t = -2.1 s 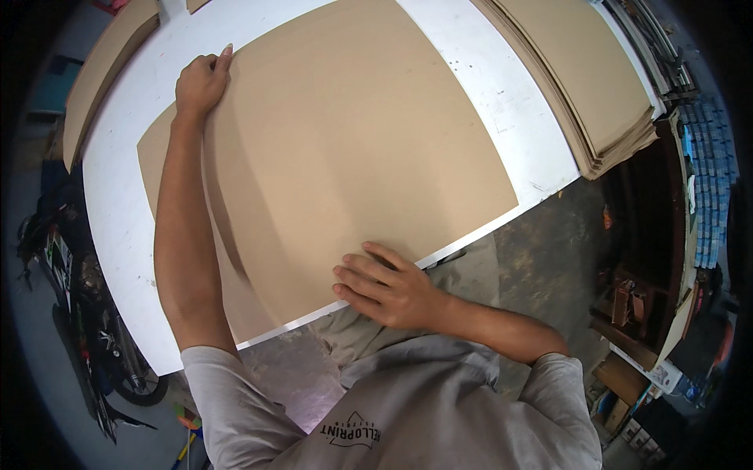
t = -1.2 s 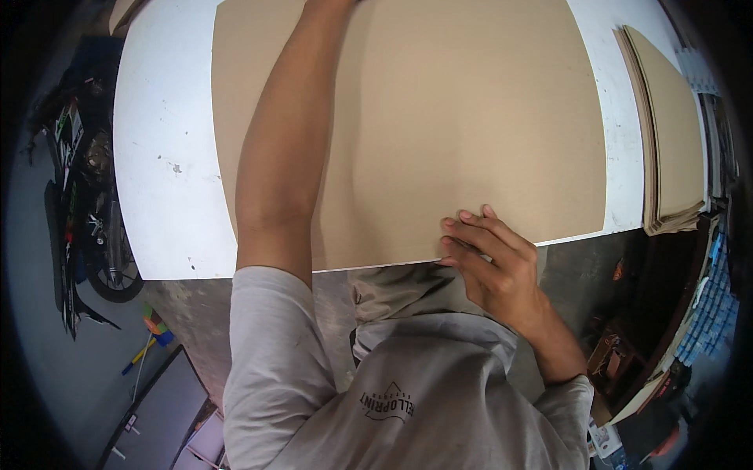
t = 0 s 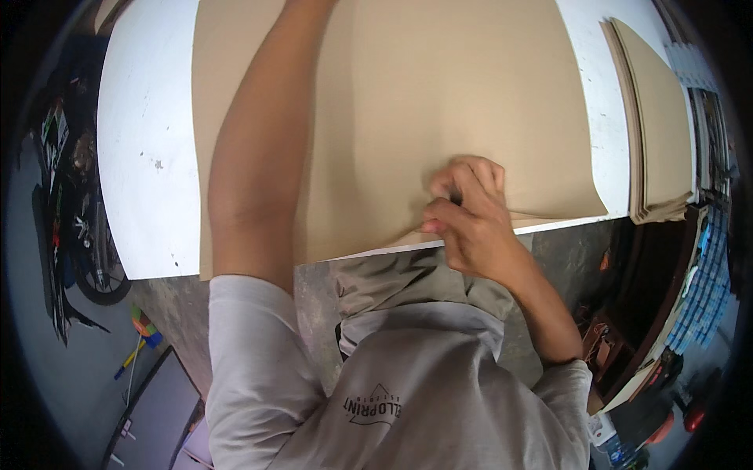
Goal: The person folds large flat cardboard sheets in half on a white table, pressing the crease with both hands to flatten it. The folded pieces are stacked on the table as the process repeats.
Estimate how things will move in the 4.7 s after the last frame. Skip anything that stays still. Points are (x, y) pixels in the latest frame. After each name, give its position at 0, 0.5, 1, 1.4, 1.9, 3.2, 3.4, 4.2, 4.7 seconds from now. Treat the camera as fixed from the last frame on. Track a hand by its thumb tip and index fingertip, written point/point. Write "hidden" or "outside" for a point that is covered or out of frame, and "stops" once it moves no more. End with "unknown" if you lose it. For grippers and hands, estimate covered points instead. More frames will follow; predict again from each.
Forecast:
large brown cardboard sheet: (388, 88) (415, 85) (410, 87) (401, 95) (396, 95) (359, 107) (354, 110) (357, 95) (344, 104)
left hand: outside (402, 28)/outside (399, 246)/(392, 217) (406, 241)/(400, 231) (420, 222)/(402, 172) (326, 257)/(317, 239) (324, 252)/(316, 240) (297, 245)/(275, 220) (275, 242)/(241, 214)
right hand: (434, 224)/(435, 219) (404, 215)/(390, 162) (490, 235)/(493, 218) (490, 226)/(494, 222) (491, 223)/(494, 211) (372, 260)/(365, 241) (377, 248)/(371, 236) (372, 221)/(381, 212) (382, 225)/(388, 221)

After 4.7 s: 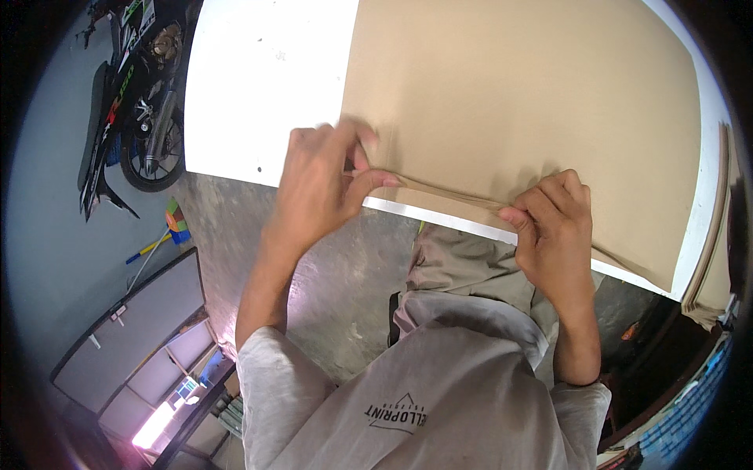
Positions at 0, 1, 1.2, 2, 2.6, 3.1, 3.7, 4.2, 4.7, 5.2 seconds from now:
large brown cardboard sheet: (524, 82) (586, 87) (597, 100) (611, 117) (612, 115) (618, 127) (636, 144) (641, 142) (631, 138) (641, 127)
left hand: (390, 185)/(365, 142) (477, 140)/(465, 74) (486, 129)/(471, 65) (604, 178)/(609, 124) (620, 283)/(627, 266) (627, 273)/(637, 266) (629, 276)/(636, 267) (638, 262)/(640, 258) (637, 249)/(661, 200) (640, 242)/(661, 194)
right hand: (510, 213)/(519, 212) (484, 206)/(494, 199) (579, 246)/(590, 238) (622, 239)/(641, 229) (632, 280)/(644, 273) (637, 283)/(648, 272) (638, 287)/(660, 278) (643, 269)/(651, 267) (646, 254)/(662, 254) (692, 235)/(703, 207)

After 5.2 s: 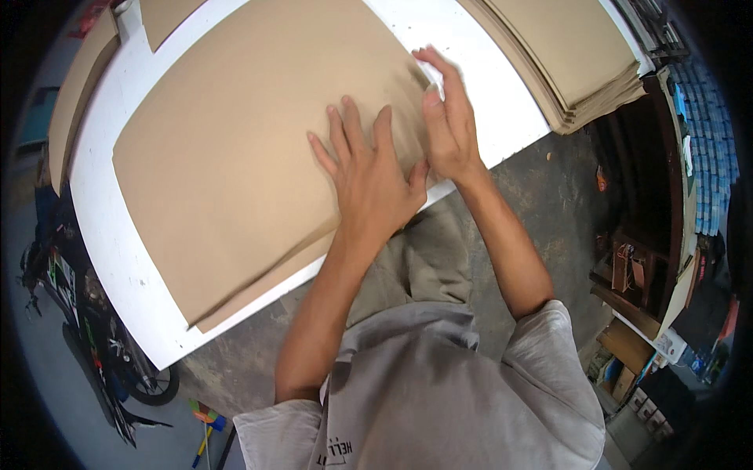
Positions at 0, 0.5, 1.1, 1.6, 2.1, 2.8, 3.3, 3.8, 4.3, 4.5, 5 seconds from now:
large brown cardboard sheet: (277, 123) (256, 143) (245, 164) (228, 165) (242, 149) (246, 134) (272, 136) (474, 2) (543, 6) outside outside
left hand: (421, 158)/(385, 108) (356, 149)/(332, 117) (280, 203)/(241, 172) (205, 243)/(171, 228) (194, 255)/(170, 240) (196, 260)/(179, 244) (315, 293)/(312, 294) (331, 295)/(303, 275) (298, 282)/(280, 264) (293, 273)/(282, 257) (304, 264)/(291, 251)
right hand: (423, 96)/(418, 56) (341, 130)/(346, 83) (286, 160)/(290, 109) (256, 199)/(252, 149) (219, 246)/(210, 198) (396, 79)/(401, 43) (351, 218)/(366, 196) (582, 50)/(592, 51) (586, 48)/(598, 43) (449, 140)/(446, 112) (385, 215)/(374, 205)

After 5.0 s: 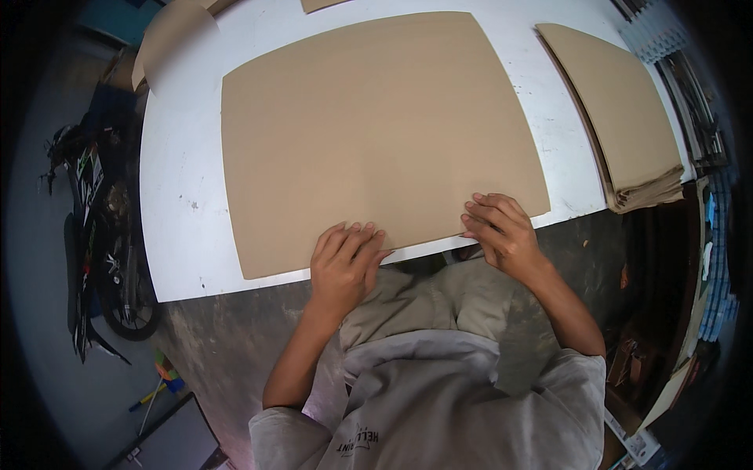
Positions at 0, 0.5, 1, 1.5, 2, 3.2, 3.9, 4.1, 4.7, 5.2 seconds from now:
large brown cardboard sheet: (379, 132) (376, 135) (373, 137) (375, 136) (372, 134) (378, 148) (389, 151) (392, 150) (382, 143) (361, 155)
left hand: (383, 251)/(380, 234) (384, 252)/(381, 236) (388, 250)/(386, 240) (392, 248)/(388, 238) (393, 247)/(388, 241) (397, 265)/(396, 244) (476, 230)/(473, 221) (471, 219)/(465, 195) (380, 255)/(376, 233) (312, 274)/(307, 261)
right hand: (470, 234)/(468, 220) (479, 231)/(472, 219) (479, 230)/(473, 220) (474, 231)/(471, 218) (433, 241)/(425, 232) (480, 248)/(480, 226) (494, 230)/(496, 218) (493, 224)/(496, 210) (454, 241)/(454, 226) (382, 261)/(376, 248)

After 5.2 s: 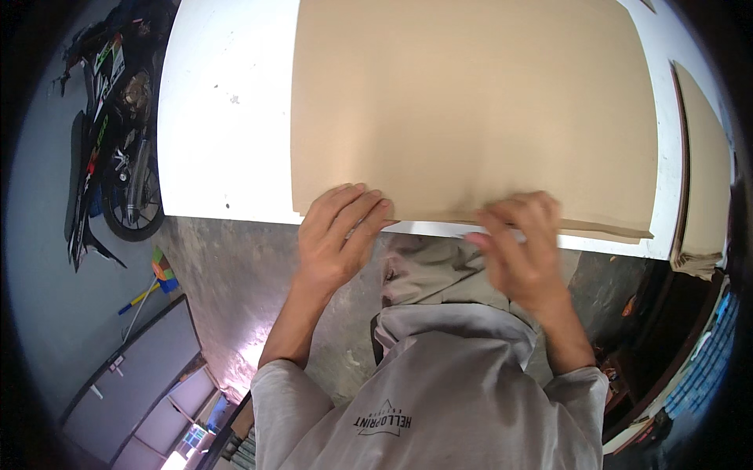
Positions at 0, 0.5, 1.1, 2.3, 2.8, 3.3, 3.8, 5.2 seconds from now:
large brown cardboard sheet: (471, 92) (432, 94) (426, 88) (500, 69) (526, 68) (553, 84) (542, 78) (540, 65)
left hand: (382, 219)/(383, 204) (392, 215)/(383, 203) (361, 211)/(350, 189) (360, 133)/(332, 95) (426, 136)/(398, 77) (484, 128)/(458, 71) (527, 142)/(501, 83) (336, 115)/(317, 80)
right hand: (480, 233)/(482, 217) (431, 222)/(425, 206) (433, 212)/(433, 198) (399, 202)/(421, 183) (486, 159)/(507, 106) (565, 148)/(592, 107) (610, 145)/(636, 118) (636, 154)/(652, 132)

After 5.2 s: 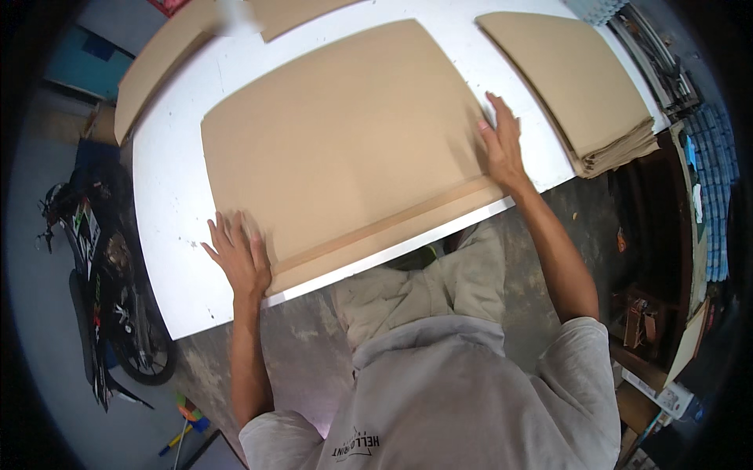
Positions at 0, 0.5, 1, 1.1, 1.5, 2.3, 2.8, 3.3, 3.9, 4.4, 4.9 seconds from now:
large brown cardboard sheet: (344, 135) (391, 142) (535, 76) (554, 72) (580, 73) (565, 71) stops
large brown cardboard sheet: hidden hidden (359, 143) (359, 143) (359, 143) (343, 149) (340, 156) (334, 157) (349, 157) (352, 151) (351, 150)
left hand: (257, 235)/(238, 216) (366, 280)/(365, 277) (407, 291)/(390, 265) (382, 281)/(372, 258) (341, 267)/(339, 248) (352, 261)/(346, 244) (354, 260)/(348, 248) (347, 258)/(351, 253) (338, 224)/(312, 191) (334, 224)/(304, 193) (333, 221)/(305, 191)
right hand: (473, 127)/(481, 98) (406, 224)/(417, 221) (593, 119)/(601, 121) (609, 126)/(616, 130) (602, 108)/(612, 108) (451, 223)/(446, 210) (420, 240)/(416, 223) (404, 236)/(399, 232) (353, 230)/(342, 183) (472, 154)/(459, 117) (347, 213)/(350, 167)

